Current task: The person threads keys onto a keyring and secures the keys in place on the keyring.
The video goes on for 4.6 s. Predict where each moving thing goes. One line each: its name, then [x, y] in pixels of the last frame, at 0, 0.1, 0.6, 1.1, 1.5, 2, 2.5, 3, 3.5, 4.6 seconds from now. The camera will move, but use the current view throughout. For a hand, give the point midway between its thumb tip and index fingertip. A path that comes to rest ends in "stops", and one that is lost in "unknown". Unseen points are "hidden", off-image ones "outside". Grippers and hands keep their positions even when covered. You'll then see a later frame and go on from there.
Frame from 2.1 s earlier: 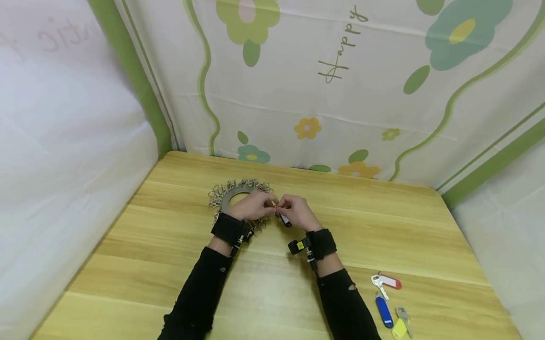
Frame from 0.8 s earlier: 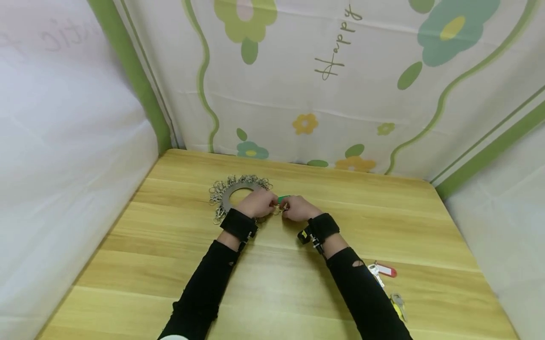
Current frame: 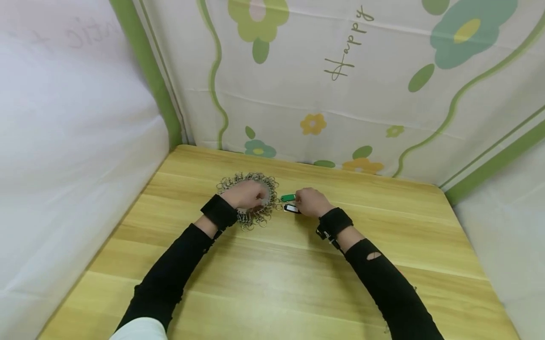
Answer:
key with red tag: [386, 275] [386, 275] [386, 275] [386, 275] [381, 275] [376, 268] [374, 254] [349, 229] [321, 209] [295, 210]
left hand: [260, 203] [259, 203] [258, 209] [264, 211] [262, 211] [264, 212] [272, 212] [273, 209] [275, 207] [282, 205]
right hand: [297, 205] [302, 206] [341, 234] [372, 260] [380, 271] [374, 265] [372, 248] [349, 221] [319, 202] [288, 201]

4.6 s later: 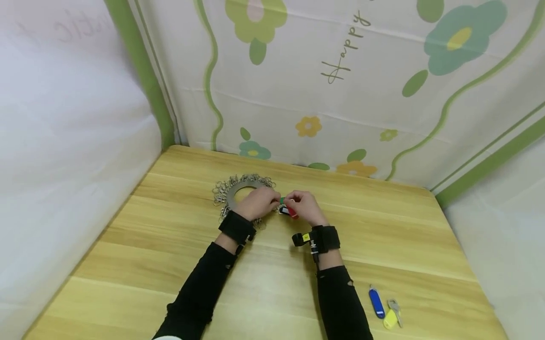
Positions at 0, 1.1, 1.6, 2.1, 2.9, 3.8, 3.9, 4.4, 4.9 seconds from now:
right hand: [284, 202] [276, 207] stops

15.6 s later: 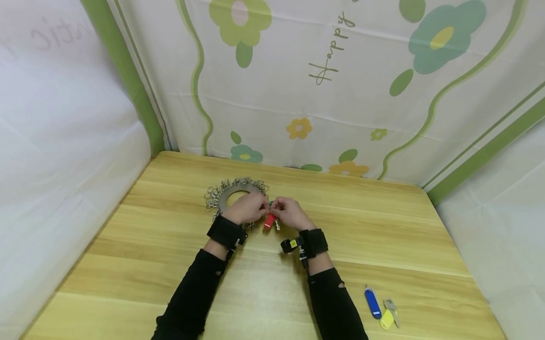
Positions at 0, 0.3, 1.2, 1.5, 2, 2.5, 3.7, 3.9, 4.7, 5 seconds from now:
key with red tag: [270, 222] [272, 226] [284, 226] [284, 227] [282, 227] stops
left hand: [266, 214] [266, 217] [259, 213] [255, 210] [250, 209] [243, 210] [256, 223] [255, 223] [256, 223] [260, 224]
right hand: [270, 213] [269, 216] [274, 218] [274, 222] [275, 223] [284, 222] [351, 265] [362, 274] [367, 292] [363, 292]

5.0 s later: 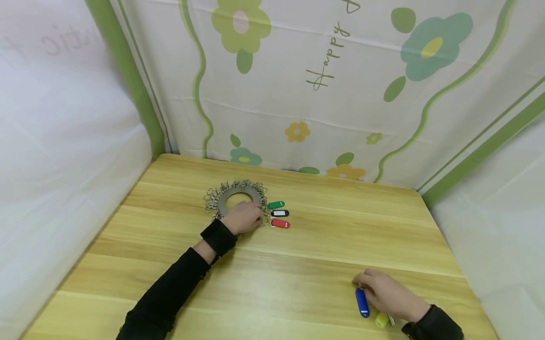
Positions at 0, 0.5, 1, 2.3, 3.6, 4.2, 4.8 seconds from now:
key with blue tag: [362, 302] [351, 293] [341, 265] [283, 235] [276, 220] [281, 218] [285, 216]
left hand: [259, 224] [263, 220] [266, 218] [271, 210] [269, 209] stops
right hand: [358, 291] [356, 289] [347, 260] [276, 225] [274, 211] [276, 209] [279, 206]

